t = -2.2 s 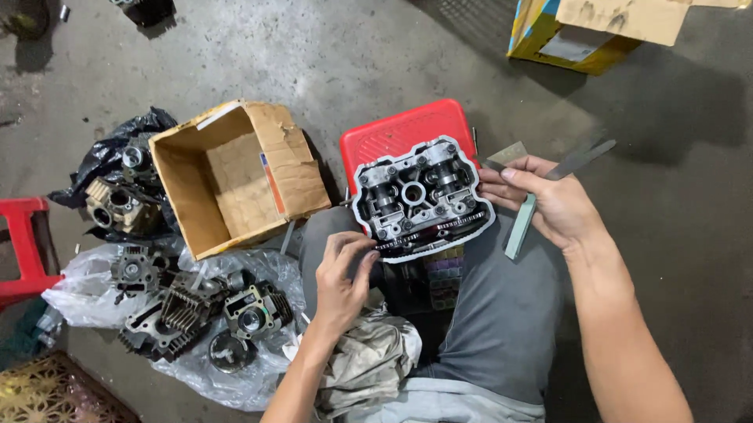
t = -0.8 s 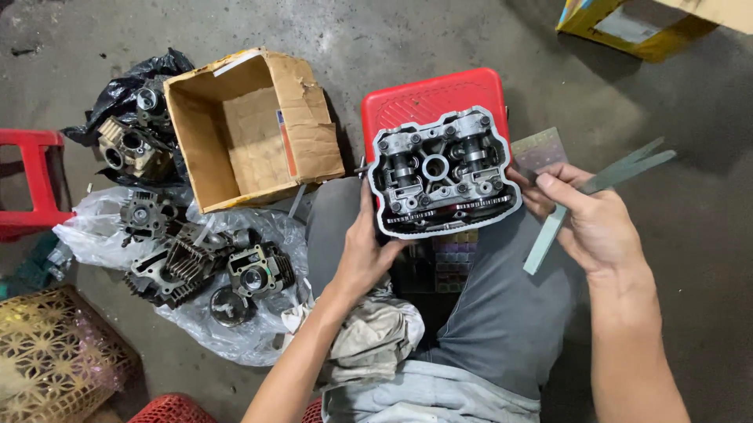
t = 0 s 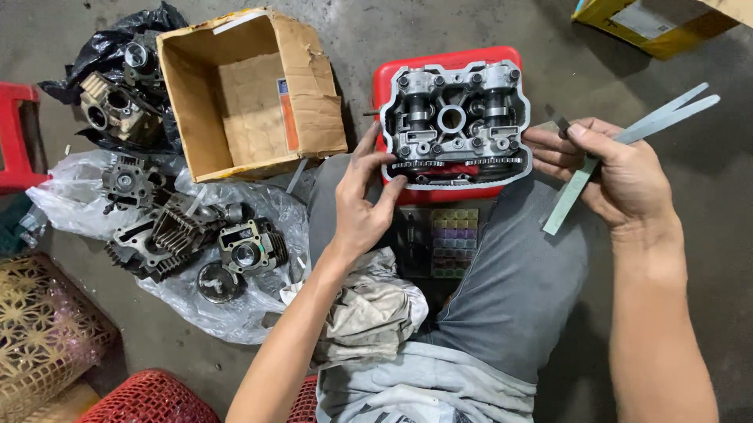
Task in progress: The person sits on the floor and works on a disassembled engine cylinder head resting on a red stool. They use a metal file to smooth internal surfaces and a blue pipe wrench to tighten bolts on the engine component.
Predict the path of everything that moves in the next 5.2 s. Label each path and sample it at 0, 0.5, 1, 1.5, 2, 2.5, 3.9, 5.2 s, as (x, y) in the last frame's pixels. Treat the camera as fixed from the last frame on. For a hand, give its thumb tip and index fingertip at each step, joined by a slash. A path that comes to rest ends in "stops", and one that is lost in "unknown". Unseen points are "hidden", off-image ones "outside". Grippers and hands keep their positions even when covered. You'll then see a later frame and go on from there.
silver engine cylinder head with camshafts: (455, 126) (453, 125) (453, 128) (453, 128) (451, 128) (447, 140) (442, 165) (441, 163)
fanned metal feeler gauge: (598, 156) (595, 157) (594, 160) (592, 160) (591, 159) hidden (456, 113) (439, 131)
left hand: (405, 184)/(391, 155) (395, 179)/(395, 159) (393, 176)/(393, 166) (394, 178)/(396, 166) (395, 177)/(396, 165) (384, 173)/(376, 142) (396, 208)/(423, 105) (396, 206)/(419, 105)
right hand: (581, 129)/(571, 137) (575, 132)/(568, 137) (573, 134)/(564, 132) (571, 136)/(564, 136) (569, 137)/(557, 132) (519, 167)/(515, 169) (449, 138)/(445, 157) (443, 139)/(443, 154)

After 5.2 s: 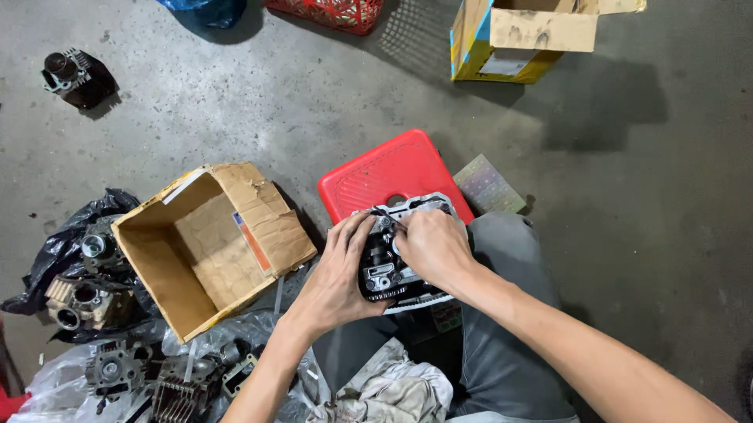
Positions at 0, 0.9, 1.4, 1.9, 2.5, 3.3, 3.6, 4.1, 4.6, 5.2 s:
silver engine cylinder head with camshafts: (411, 253) (412, 255) (419, 252) (395, 269) (395, 269) (399, 270) (402, 261) (412, 258) (374, 278) (406, 269)
fanned metal feeler gauge: (398, 226) (404, 215) (516, 210) (420, 336) (203, 261) (227, 257) stops
left hand: (386, 302)/(375, 216) (387, 303)/(374, 217) (389, 309)/(378, 215) (411, 393)/(419, 374) (210, 274)/(217, 283) (342, 319)/(330, 284) (334, 315)/(329, 291) (360, 322)/(343, 292) (350, 356)/(308, 307) (370, 338)/(326, 301)
right hand: (404, 231)/(409, 241) (404, 233)/(406, 243) (490, 226)/(485, 223) (422, 356)/(394, 338) (584, 332)/(570, 323) (522, 311)/(523, 279) (580, 289)/(568, 274) (557, 267)/(560, 249) (562, 298)/(559, 287) (526, 311)/(523, 307)

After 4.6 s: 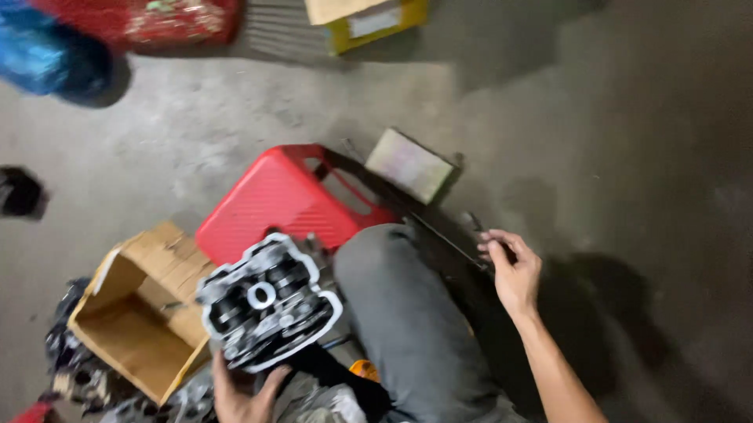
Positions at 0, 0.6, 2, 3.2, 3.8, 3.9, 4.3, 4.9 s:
silver engine cylinder head with camshafts: (268, 302) (287, 287) (248, 304) (292, 276) (298, 280) (297, 280) (299, 280) (283, 289)
left hand: (289, 372)/(237, 339) (296, 353)/(245, 332) (318, 347)/(320, 340) (243, 320)/(254, 285) (249, 315)/(259, 287) (248, 316)/(257, 288) (250, 316)/(259, 287) (236, 311)/(257, 292)
right hand: (493, 249)/(490, 238) (490, 260)/(488, 256) (266, 290)/(254, 288) (377, 304)/(368, 295) (374, 314)/(366, 307) (378, 315)/(369, 308) (379, 317)/(371, 311) (292, 270)/(279, 271)

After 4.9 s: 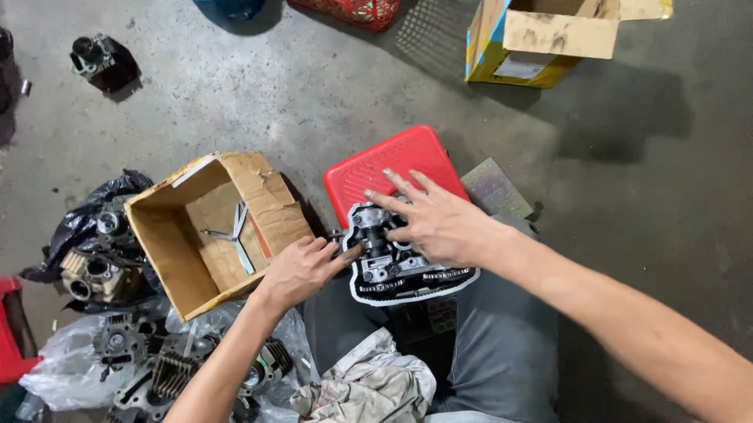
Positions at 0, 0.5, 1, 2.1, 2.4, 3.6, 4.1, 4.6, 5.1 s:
silver engine cylinder head with camshafts: (411, 249) (407, 250) (408, 249) (407, 247) (407, 248) (413, 245) (430, 246) (431, 244) (436, 240)
left hand: (338, 255)/(360, 245) (340, 259)/(359, 247) (334, 256)/(364, 246) (339, 257)/(365, 243) (337, 257)/(364, 243) (428, 287)/(424, 272) (441, 279)/(439, 276) (443, 277)/(443, 278) (422, 244)/(428, 229)
right hand: (414, 236)/(397, 234) (425, 228)/(390, 231) (428, 226)/(397, 231) (437, 221)/(435, 221) (441, 220)/(436, 219) (499, 267)/(493, 245) (484, 272)/(483, 263) (481, 268)/(481, 267) (481, 268)/(482, 259)

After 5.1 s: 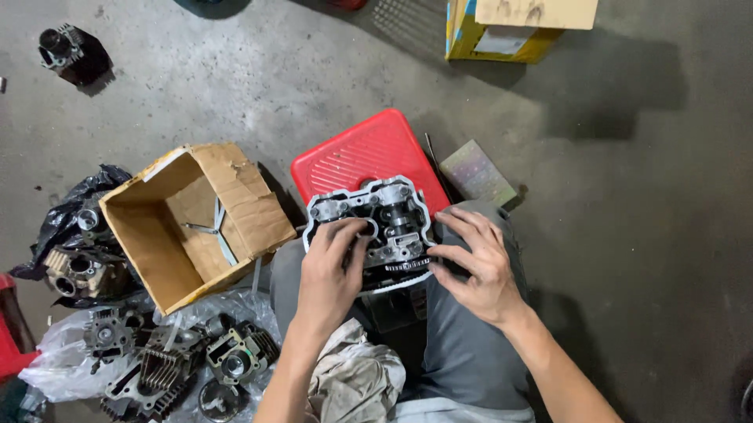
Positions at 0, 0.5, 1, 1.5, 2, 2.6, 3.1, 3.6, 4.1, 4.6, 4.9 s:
left hand: (364, 239)/(368, 224) (378, 226)/(387, 208) (380, 231)/(386, 213) (384, 232)/(386, 211) (376, 227)/(380, 220) (350, 219)/(365, 213) (354, 240)/(382, 229) (353, 244)/(383, 223) (355, 243)/(377, 209) (360, 238)/(378, 209) (359, 230)/(378, 205)
right hand: (428, 261)/(429, 252) (429, 258)/(428, 256) (429, 257)/(429, 256) (433, 255)/(432, 255) (419, 215)/(414, 214) (417, 222)/(411, 220) (426, 229)/(419, 220) (427, 229)/(418, 218) (424, 228)/(411, 212) stops

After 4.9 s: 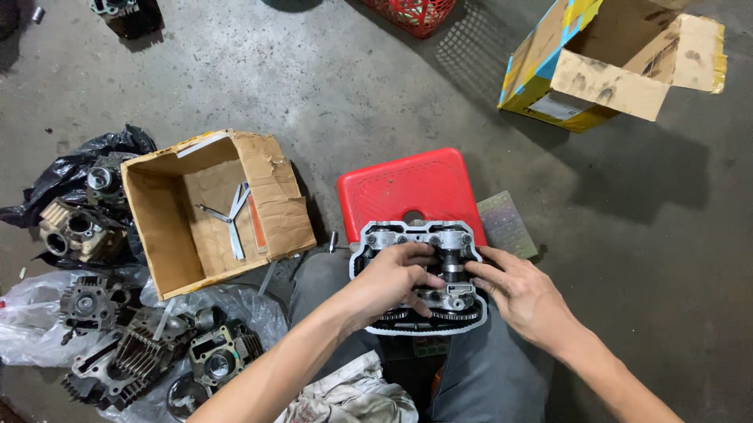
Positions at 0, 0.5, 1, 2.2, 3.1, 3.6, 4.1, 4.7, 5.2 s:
left hand: (420, 277)/(436, 252) (426, 271)/(438, 256) (422, 272)/(437, 255) (421, 272)/(428, 250) (438, 317)/(441, 307) (444, 293)/(444, 291) (443, 298)/(443, 296) (442, 314)/(444, 308) (449, 331)/(449, 323)
right hand: (480, 285)/(471, 267) (480, 286)/(472, 264) (481, 288)/(472, 264) (483, 279)/(467, 260) (444, 250)/(444, 245) (433, 253)/(436, 247) (437, 256)/(441, 252) (445, 268)/(451, 260) (436, 256)/(441, 240)

